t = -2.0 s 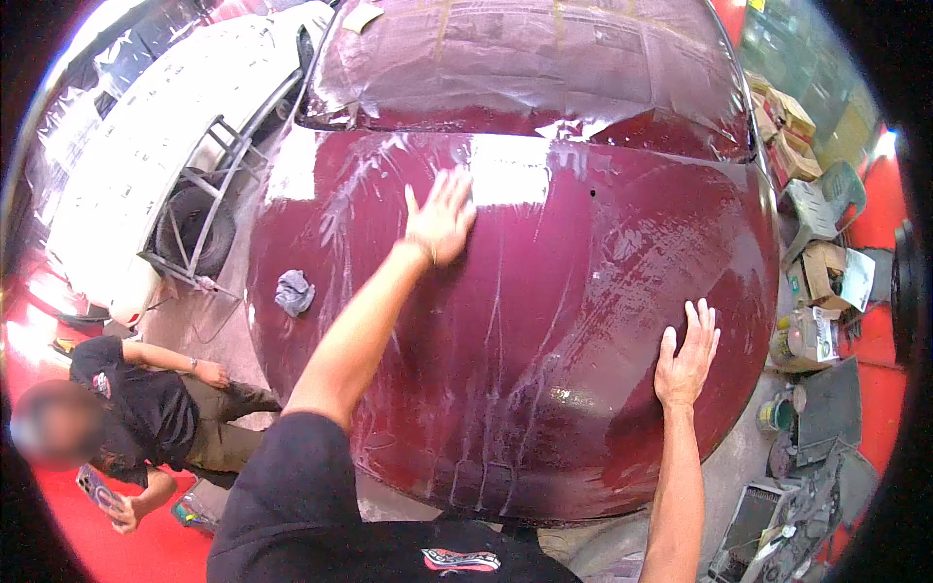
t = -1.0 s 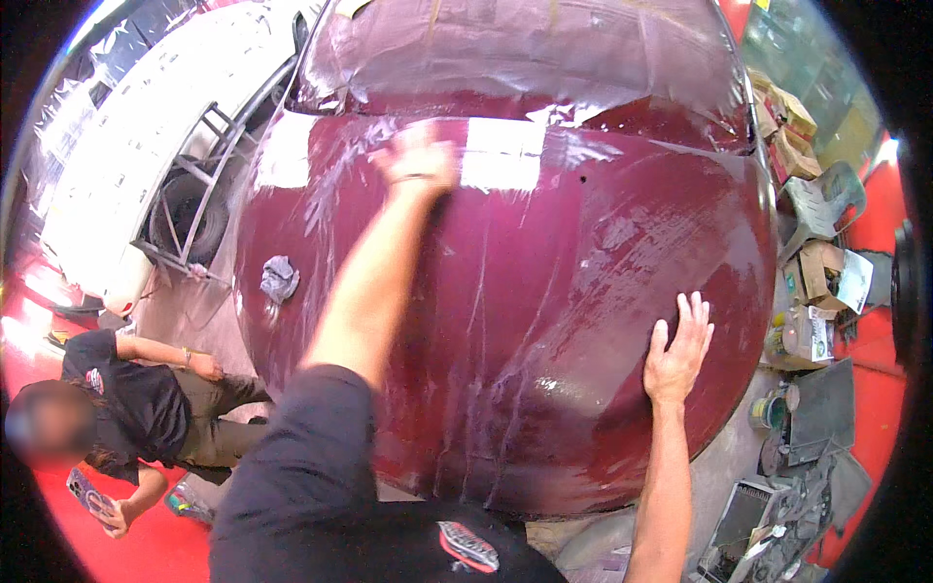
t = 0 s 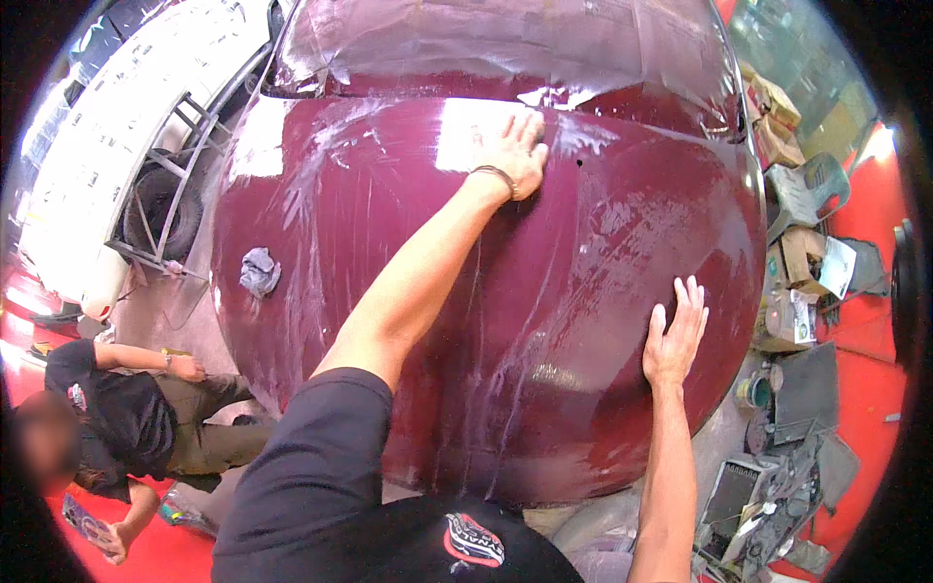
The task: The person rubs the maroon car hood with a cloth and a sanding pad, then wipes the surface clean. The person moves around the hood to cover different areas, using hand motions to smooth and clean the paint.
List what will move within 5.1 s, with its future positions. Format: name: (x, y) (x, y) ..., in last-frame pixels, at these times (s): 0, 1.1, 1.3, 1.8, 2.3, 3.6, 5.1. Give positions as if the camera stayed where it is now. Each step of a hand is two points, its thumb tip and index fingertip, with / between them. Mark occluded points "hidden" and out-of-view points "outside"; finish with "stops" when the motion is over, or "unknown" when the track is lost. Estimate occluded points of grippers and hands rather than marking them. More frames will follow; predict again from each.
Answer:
left hand: (543, 154)/(534, 122) (517, 158)/(498, 126) (523, 283)/(518, 236) (447, 207)/(426, 171) (406, 179)/(385, 153) (385, 242)/(366, 205) (520, 188)/(511, 151)
right hand: (657, 311)/(678, 285) (640, 300)/(664, 273) (651, 302)/(675, 277) (643, 298)/(669, 271) (648, 300)/(668, 273) (663, 304)/(681, 277) (646, 305)/(670, 278)

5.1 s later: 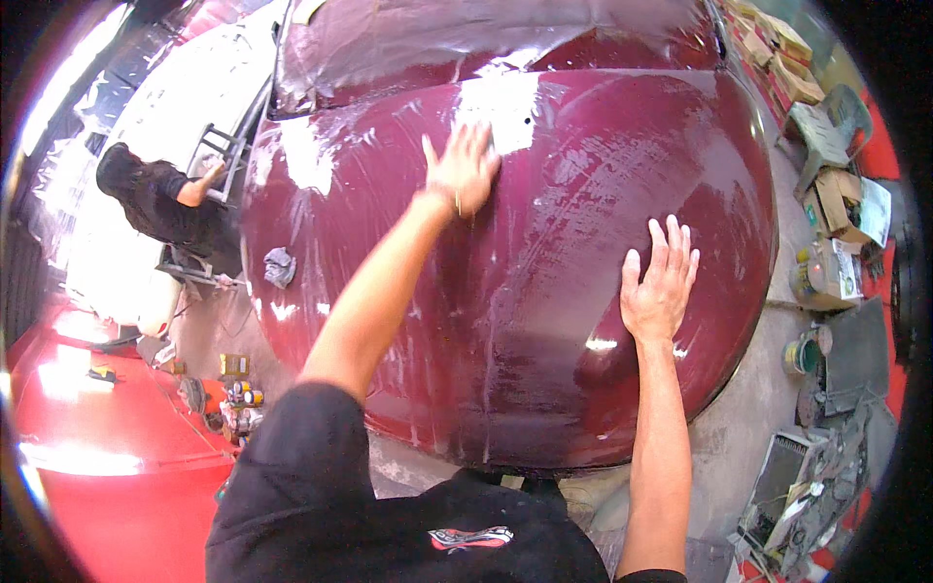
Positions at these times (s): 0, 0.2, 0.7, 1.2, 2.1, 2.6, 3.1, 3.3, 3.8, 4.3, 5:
crumpled gray cloth: (278, 267) (278, 267) (278, 267) (278, 267) (261, 280) hidden hidden hidden (684, 223) (657, 224) (645, 224)
small gray sanding pad: hidden hidden hidden hidden (420, 233) (435, 204) (449, 178) (458, 200) (458, 127) (456, 263) hidden
left hand: (493, 156)/(482, 124) (514, 147)/(497, 115) (526, 105)/(509, 79) (479, 164)/(472, 132) (439, 275)/(415, 238) (460, 278)/(452, 233) (480, 204)/(468, 165) (482, 222)/(466, 185) (516, 155)/(500, 126) (481, 297)/(469, 251) (522, 153)/(504, 123)

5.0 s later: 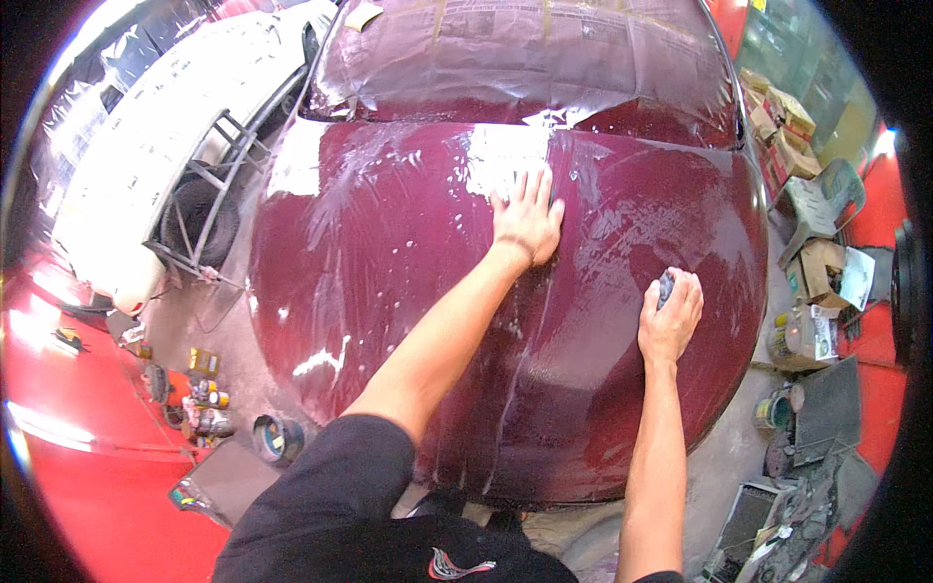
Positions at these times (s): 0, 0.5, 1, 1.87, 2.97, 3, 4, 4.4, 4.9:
crumpled gray cloth: (666, 287) (666, 288) (672, 286) (667, 286) (666, 285) (666, 285) (496, 255) (366, 245) (431, 257)
small gray sanding pad: hidden hidden hidden (465, 163) hidden hidden (359, 311) (378, 376) (371, 281)
left hand: (558, 206)/(544, 174) (464, 192)/(448, 165) (435, 166)/(419, 146) (482, 182)/(476, 151) (441, 152)/(428, 132) (440, 156)/(428, 135) (376, 325)/(358, 295) (400, 405)/(385, 371) (389, 305)/(378, 270)
right hand: (659, 282)/(676, 268) (657, 286)/(675, 272) (666, 286)/(684, 273) (666, 286)/(684, 273) (659, 281)/(678, 266) (658, 280)/(678, 265) (494, 243)/(527, 247) (369, 239)/(394, 235) (454, 250)/(459, 236)

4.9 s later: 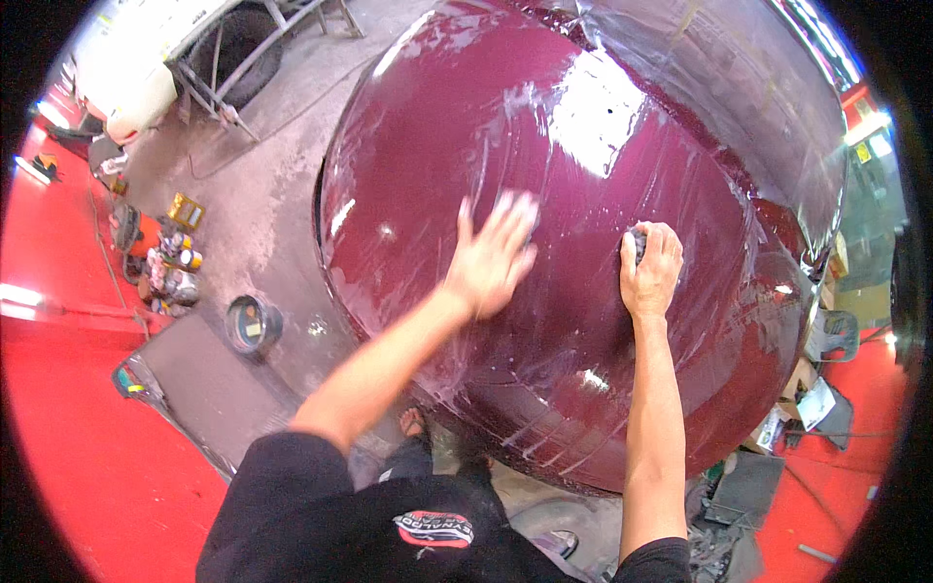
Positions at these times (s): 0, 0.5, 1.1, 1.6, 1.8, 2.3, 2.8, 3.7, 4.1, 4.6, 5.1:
crumpled gray cloth: (639, 245) (631, 234) (614, 226) (613, 243) (605, 239) (618, 256) (622, 258) (601, 246) (618, 253) (623, 255) (632, 254)
small gray sanding pad: (516, 216) (482, 90) (547, 116) (506, 270) (551, 126) (513, 216) (454, 276) (460, 86) (457, 229) (487, 250) (455, 229)
left hand: (529, 254)/(530, 208) (504, 111)/(494, 83) (561, 140)/(556, 107) (503, 302)/(517, 260) (562, 151)/(565, 120) (514, 245)/(527, 205) (451, 312)/(467, 274) (475, 111)/(472, 82) (452, 266)/(470, 227) (482, 284)/(497, 244) (480, 262)/(468, 218)
right hand: (631, 237)/(644, 228) (621, 228)/(634, 217) (609, 225)/(625, 215) (600, 243)/(618, 233) (597, 237)/(613, 227) (611, 251)/(626, 239) (615, 253)/(629, 242) (596, 244)/(613, 233) (608, 251)/(625, 241) (618, 252)/(632, 241) (626, 248)/(639, 236)

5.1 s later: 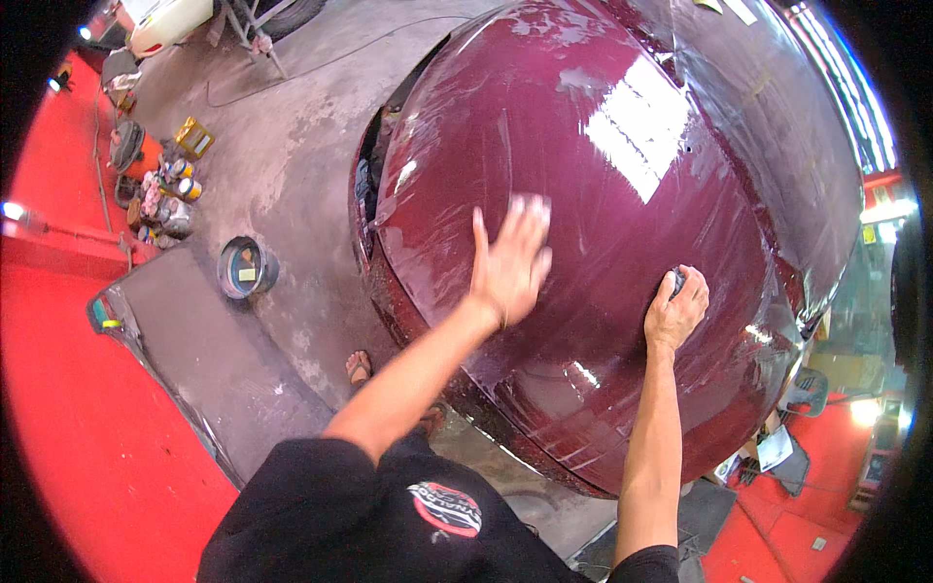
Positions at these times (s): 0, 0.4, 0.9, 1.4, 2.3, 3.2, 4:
crumpled gray cloth: (676, 281) (682, 271) (693, 281) (688, 300) (671, 283) (662, 268) (669, 265)
small gray sanding pad: (529, 217) (455, 120) (459, 176) (459, 210) (533, 100) (497, 294) (426, 181)
left hand: (546, 255)/(544, 209) (471, 134)/(462, 103) (482, 200)/(472, 161) (474, 247)/(473, 203) (535, 128)/(539, 94) (496, 325)/(515, 285) (448, 203)/(433, 166)
right hand: (673, 275)/(686, 267) (676, 266)/(688, 258) (686, 275)/(699, 269) (681, 293)/(695, 286) (665, 277)/(681, 270) (659, 266)/(675, 261) (666, 259)/(678, 253)

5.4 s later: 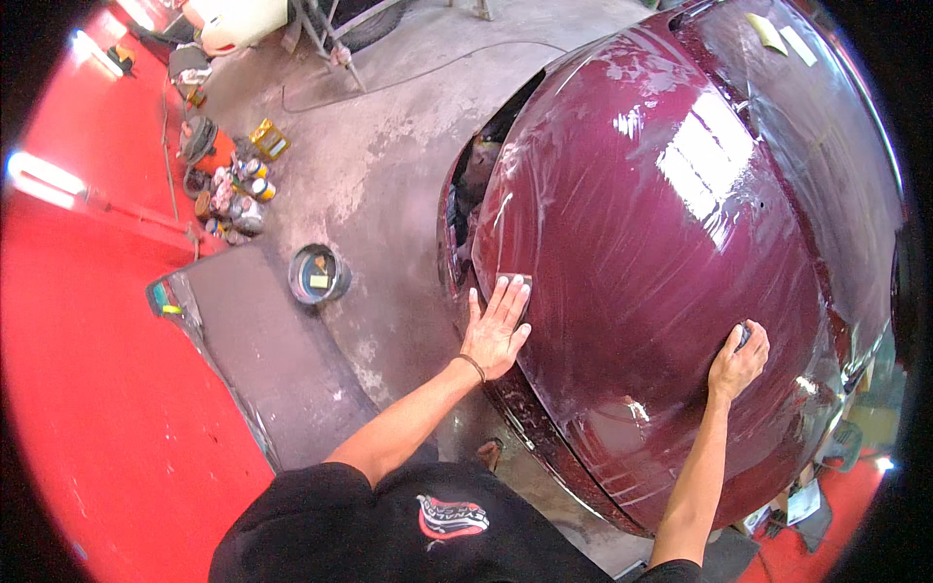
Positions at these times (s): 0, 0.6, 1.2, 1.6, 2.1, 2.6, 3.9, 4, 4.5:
crumpled gray cloth: (744, 335) (744, 339) (740, 352) (606, 404) (475, 357) (433, 297) (659, 103) (661, 105) (661, 96)
small gray sanding pad: (513, 291) (510, 291) (535, 233) (627, 185) (463, 337) (410, 285) (600, 190) (579, 168) (601, 116)
left hand: (527, 326)/(525, 285) (513, 327)/(520, 289) (522, 273)/(542, 240) (622, 215)/(644, 187) (489, 307)/(515, 317) (431, 275)/(433, 305) (650, 110)/(676, 100) (648, 109)/(675, 100) (651, 102)/(675, 92)
right hand: (740, 328)/(752, 323) (742, 332)/(753, 326) (739, 347)/(752, 344) (601, 397)/(618, 395) (494, 361)/(514, 363) (467, 287)/(463, 272) (579, 178)/(612, 191) (546, 159)/(583, 162) (569, 113)/(598, 110)

